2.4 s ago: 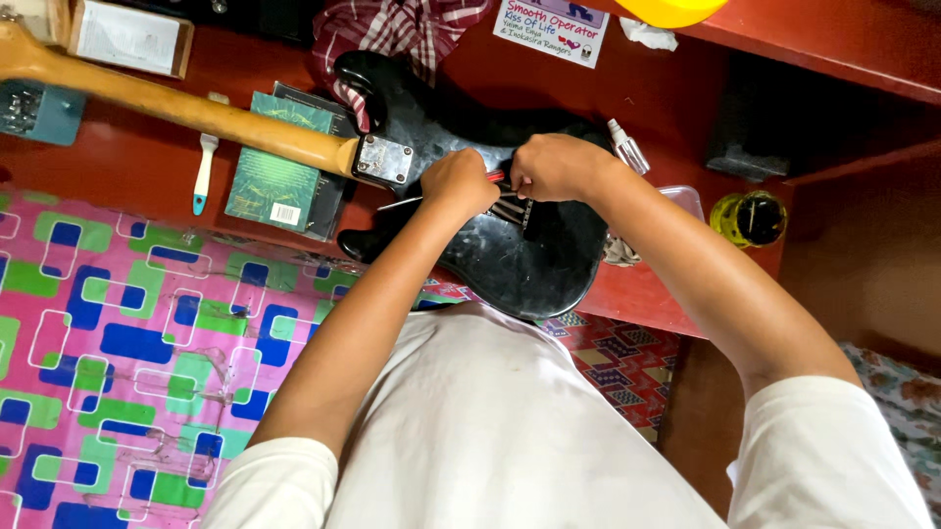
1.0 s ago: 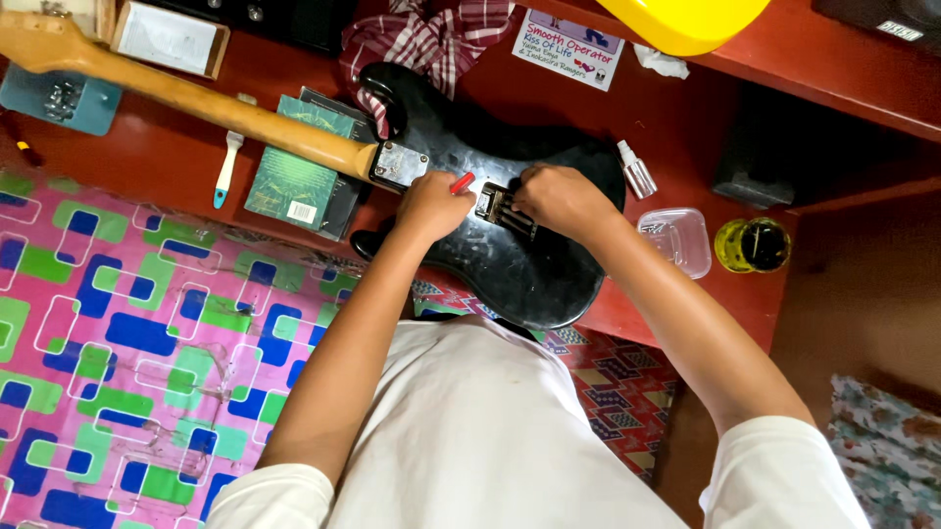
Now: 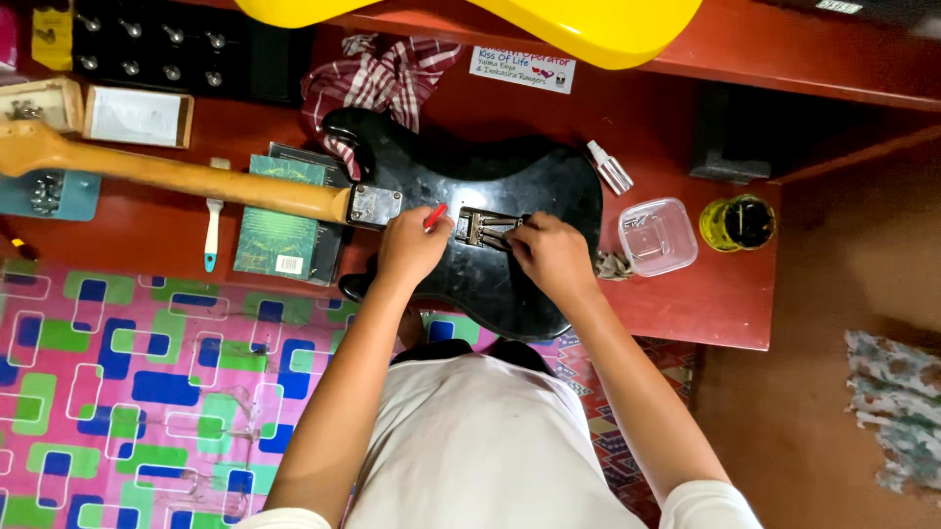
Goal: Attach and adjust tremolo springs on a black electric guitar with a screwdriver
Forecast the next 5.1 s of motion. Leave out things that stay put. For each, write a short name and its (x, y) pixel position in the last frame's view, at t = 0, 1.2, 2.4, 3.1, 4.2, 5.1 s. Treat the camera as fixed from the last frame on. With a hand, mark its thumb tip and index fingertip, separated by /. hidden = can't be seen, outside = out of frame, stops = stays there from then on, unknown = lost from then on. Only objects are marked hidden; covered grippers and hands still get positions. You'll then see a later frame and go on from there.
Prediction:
red-handled screwdriver: (434, 217) (558, 271) (540, 223) stops
left hand: (447, 220)/(443, 233) (514, 294)/(523, 278) (478, 234)/(465, 223) (478, 234)/(463, 223) (442, 243)/(452, 223) (440, 244)/(451, 225)
right hand: (516, 244)/(514, 239) (557, 265)/(568, 258) (562, 224)/(544, 221) (557, 243)/(555, 215) (564, 231)/(564, 227) (552, 239)/(560, 224)

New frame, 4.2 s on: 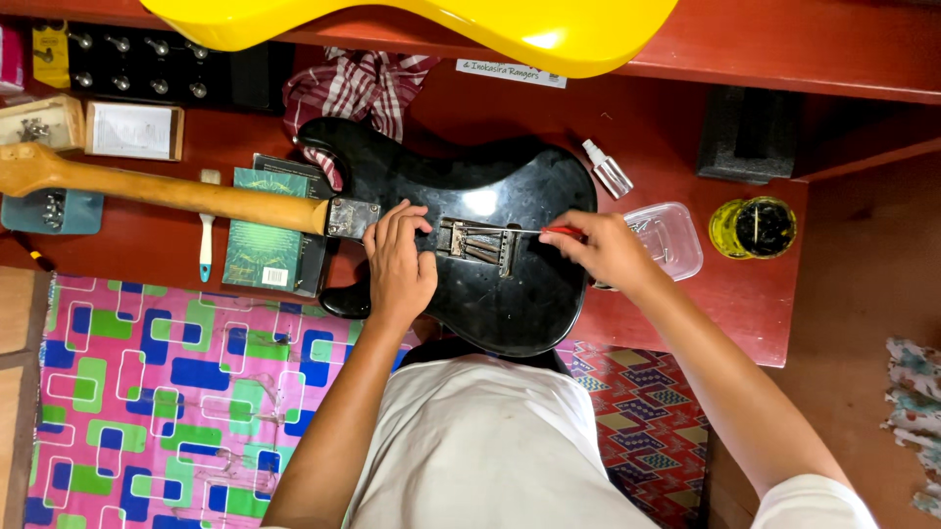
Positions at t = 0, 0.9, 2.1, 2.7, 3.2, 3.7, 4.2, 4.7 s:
red-handled screwdriver: (526, 231) (529, 231) (517, 240) (517, 260) (517, 261) (519, 259) (521, 254) (525, 252)
left hand: (420, 256)/(428, 236) (418, 257)/(428, 238) (421, 257)/(428, 240) (426, 246)/(436, 244) (429, 247)/(444, 245) (431, 248)/(444, 251) (428, 257)/(440, 237) (439, 275)/(439, 218)
right hand: (549, 242)/(550, 237) (540, 248)/(549, 231) (539, 209)/(540, 245) (541, 261)/(529, 257) (548, 259)/(534, 260) (546, 257)/(534, 259) (544, 263)/(548, 256) (549, 265)/(548, 248)

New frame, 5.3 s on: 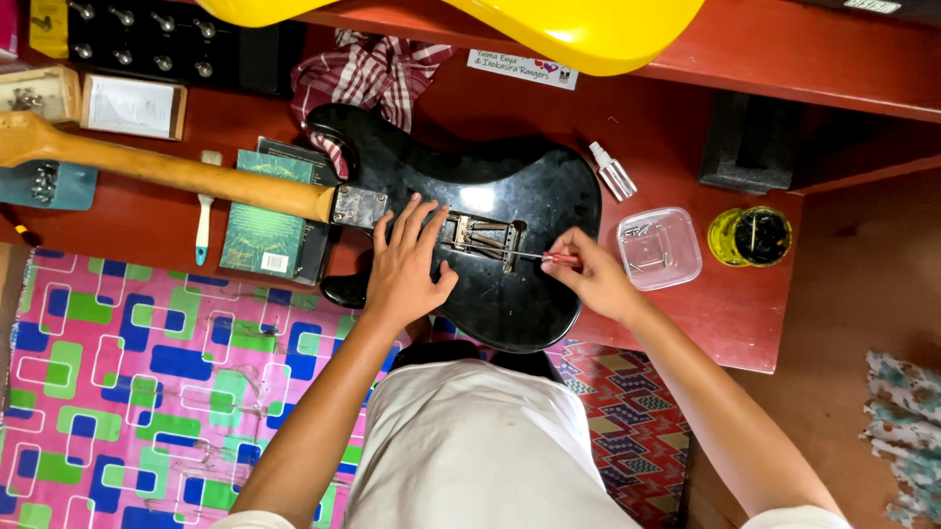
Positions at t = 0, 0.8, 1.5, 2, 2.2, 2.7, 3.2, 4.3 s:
red-handled screwdriver: (529, 256) (526, 259) (540, 258) (531, 236) stops
left hand: (444, 267)/(447, 210) (443, 268)/(447, 211) (443, 267)/(448, 214) (441, 266)/(451, 227) (442, 266)/(452, 229) (442, 266)/(452, 229) (442, 266)/(453, 229) (436, 267)/(438, 223)
right hand: (545, 270)/(550, 254) (544, 254)/(546, 275) (559, 250)/(557, 268) (560, 229)/(541, 233) (558, 229)/(540, 234) (553, 229)/(541, 239) (555, 225)/(542, 235) (553, 250)/(562, 233)

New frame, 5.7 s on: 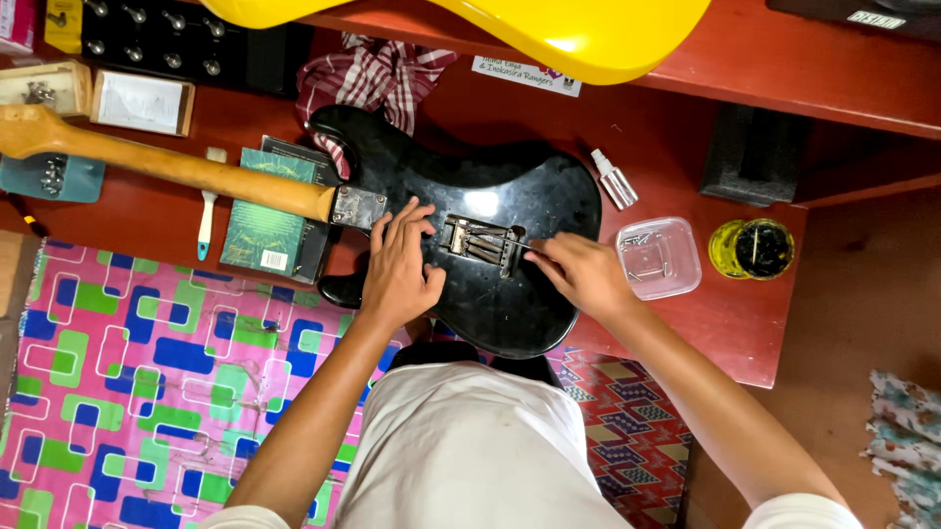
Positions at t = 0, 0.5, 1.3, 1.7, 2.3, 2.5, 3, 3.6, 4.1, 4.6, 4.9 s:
red-handled screwdriver: (525, 245) (547, 255) (649, 331) (770, 330) (773, 281) (773, 282) (768, 277) (797, 345) (560, 292) (473, 253) (466, 263)
left hand: (427, 270)/(432, 239) (462, 257)/(455, 211) (617, 320)/(621, 312) (591, 300)/(599, 274) (654, 320)/(677, 292) (688, 332)/(709, 306) (659, 324)/(681, 299) (590, 324)/(610, 319) (409, 244)/(419, 205) (400, 243)/(413, 205) (398, 244)/(413, 207)
right hand: (528, 257)/(542, 263) (559, 254)/(555, 260) (649, 342)/(643, 330) (770, 355)/(768, 333) (768, 290)/(771, 284) (765, 287)/(764, 282) (766, 290)/(765, 287) (830, 380)/(814, 358) (578, 309)/(570, 296) (485, 269)/(474, 263) (472, 276)/(464, 269)

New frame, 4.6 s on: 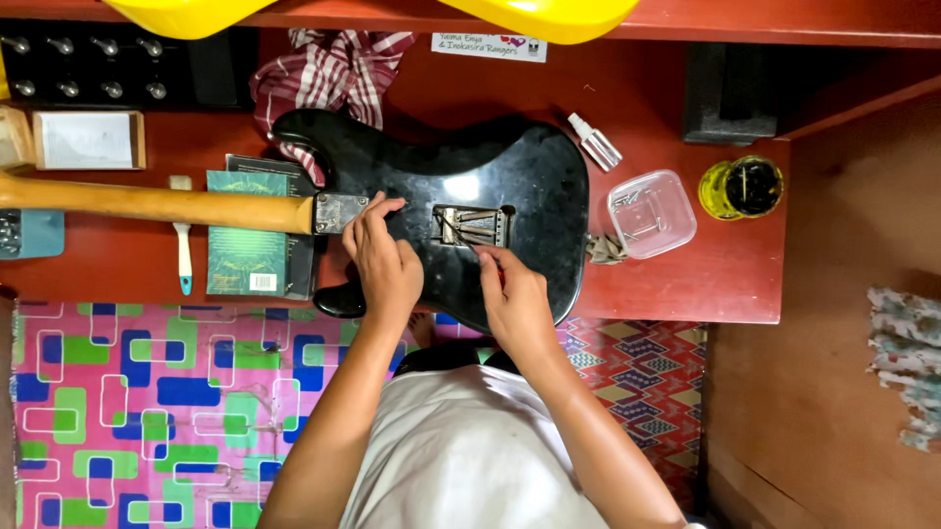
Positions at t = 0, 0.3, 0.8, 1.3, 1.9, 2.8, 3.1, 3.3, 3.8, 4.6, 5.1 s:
red-handled screwdriver: (472, 245) (466, 257) (460, 255) (464, 263) (458, 263) (451, 258) (452, 257) (452, 262) (481, 284) (504, 234) (513, 230)
left hand: (395, 248)/(402, 207) (393, 249)/(403, 209) (395, 248)/(405, 207) (399, 248)/(408, 209) (400, 250)/(407, 211) (407, 249)/(411, 209) (407, 250)/(412, 210) (407, 250)/(411, 210) (410, 246)/(413, 213) (420, 231)/(426, 231) (422, 232)/(428, 229)
right hand: (487, 259)/(475, 255) (475, 270)/(465, 263) (469, 287)/(465, 267) (479, 279)/(462, 270) (466, 285)/(458, 262) (456, 283)/(452, 261) (458, 276)/(457, 260) (460, 279)/(458, 268) (479, 299)/(484, 270) (530, 243)/(517, 237) (535, 239)/(523, 233)

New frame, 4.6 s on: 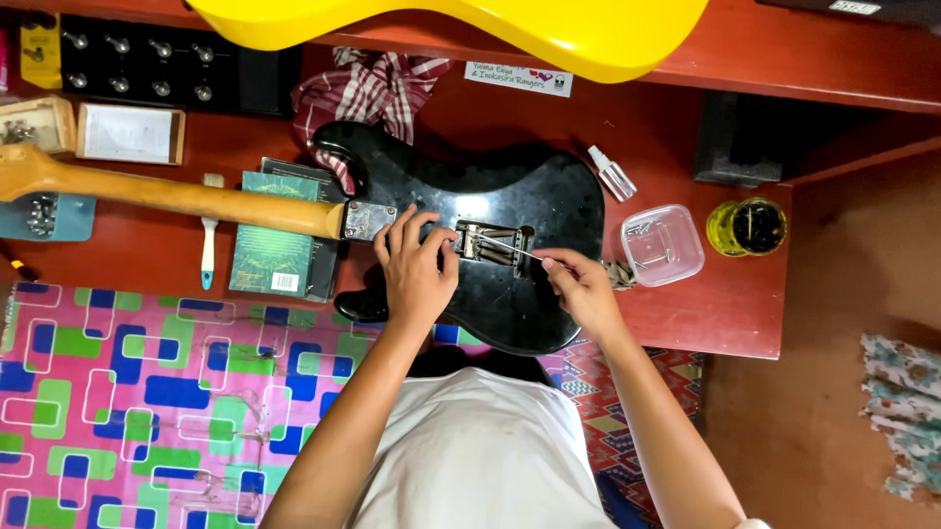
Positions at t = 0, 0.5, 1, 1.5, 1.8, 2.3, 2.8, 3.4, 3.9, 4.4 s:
red-handled screwdriver: (523, 253) (531, 250) (535, 244) (545, 233) (547, 234) (546, 234) (525, 235) (515, 232) (514, 231) (533, 254)
left hand: (445, 243)/(452, 244) (447, 244)/(453, 242) (445, 245)/(454, 243) (435, 248)/(452, 243) stops
right hand: (547, 263)/(535, 257) (552, 260)/(540, 254) (556, 246)/(543, 245) (556, 242)/(563, 231) (560, 244)/(556, 231) (553, 231)/(560, 247) (545, 243)/(531, 235) (525, 239)/(519, 239) (541, 244)/(526, 238) (543, 259)/(530, 251)

